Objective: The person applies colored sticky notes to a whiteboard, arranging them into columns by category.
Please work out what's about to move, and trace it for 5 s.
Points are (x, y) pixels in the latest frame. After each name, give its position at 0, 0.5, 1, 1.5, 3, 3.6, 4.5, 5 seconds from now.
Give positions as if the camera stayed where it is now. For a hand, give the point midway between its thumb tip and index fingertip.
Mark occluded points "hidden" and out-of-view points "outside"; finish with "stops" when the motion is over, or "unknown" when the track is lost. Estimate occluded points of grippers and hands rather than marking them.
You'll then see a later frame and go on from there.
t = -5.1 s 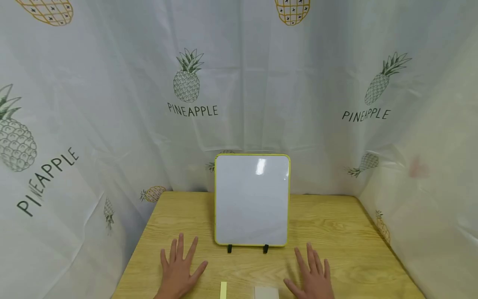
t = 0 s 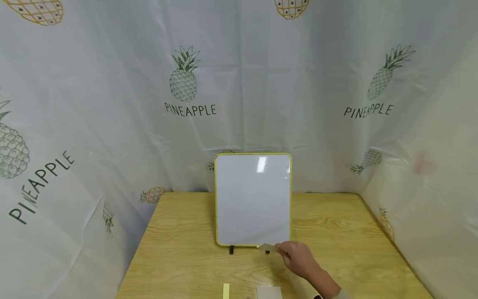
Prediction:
beige square sticky note: (269, 248) (262, 216) (251, 204) (240, 183) (230, 180) stops
right hand: (277, 254) (272, 225) (261, 209) (250, 188) (236, 186) stops

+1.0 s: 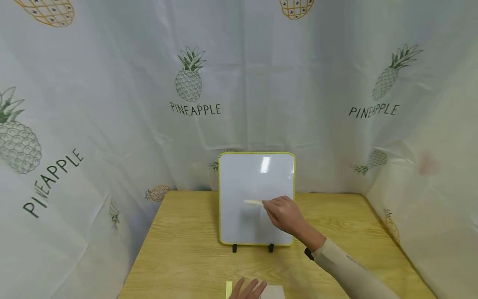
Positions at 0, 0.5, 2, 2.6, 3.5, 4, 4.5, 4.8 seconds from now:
beige square sticky note: (255, 203) (244, 182) (234, 179) (234, 181) (235, 180) (235, 181) (232, 184) (229, 183)
left hand: outside (231, 277) (216, 223) (214, 177) (225, 174) stops
right hand: (265, 208) (253, 187) (240, 185) (240, 186) (241, 187) (241, 187) (234, 185) (229, 185)

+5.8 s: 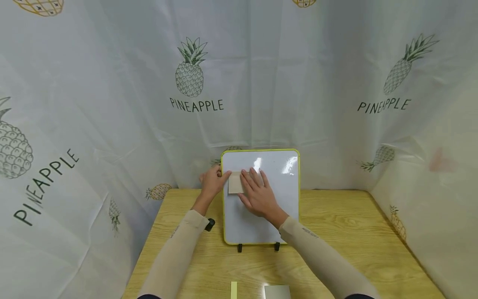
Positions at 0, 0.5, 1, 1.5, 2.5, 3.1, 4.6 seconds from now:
left hand: (227, 175) (226, 175) (227, 176) (213, 194) (209, 248) (218, 263) outside
right hand: (241, 186) (248, 187) (252, 198) (262, 221) (285, 259) (281, 278) outside

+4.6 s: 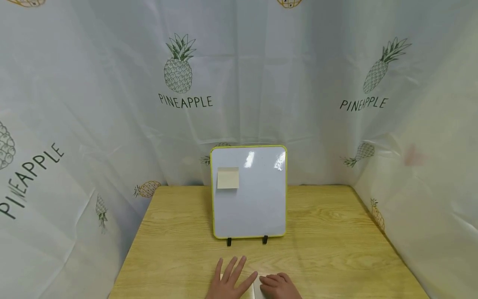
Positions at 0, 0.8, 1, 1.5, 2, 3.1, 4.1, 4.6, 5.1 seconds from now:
beige square sticky note: (259, 291) (259, 282) (263, 282) (262, 279) (266, 276) (268, 268) (272, 236) (268, 222) (261, 209)
left hand: (256, 296) outside outside outside outside outside outside outside outside
right hand: outside (263, 293) (262, 287) (262, 281) (269, 281) (275, 264) (277, 235) (275, 224) (266, 212)

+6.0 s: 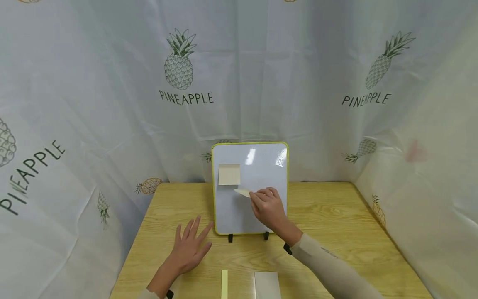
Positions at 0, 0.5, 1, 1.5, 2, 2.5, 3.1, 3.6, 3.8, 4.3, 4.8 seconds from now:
beige square sticky note: (244, 193) (234, 194) (231, 194) (227, 197) (226, 199) (229, 198) (229, 201) (229, 202) (229, 202) (228, 203) (223, 207)
right hand: (252, 197) (240, 200) (237, 198) (233, 201) (232, 203) (231, 205) (231, 209) (230, 210) (229, 210) (229, 212) (221, 211)

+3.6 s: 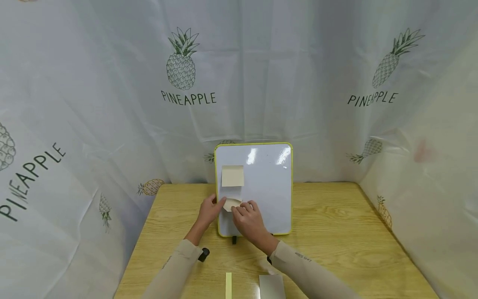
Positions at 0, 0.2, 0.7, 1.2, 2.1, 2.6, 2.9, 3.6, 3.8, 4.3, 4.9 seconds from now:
left hand: (225, 201) (225, 201) (223, 203) (222, 203) (221, 203) (220, 203) (213, 201) (205, 235) (206, 244) (210, 247) (213, 259)
right hand: (234, 212) (233, 212) (232, 214) (225, 213) (234, 215) (239, 218) (244, 226) (248, 241) (247, 244) (243, 252) (229, 274)

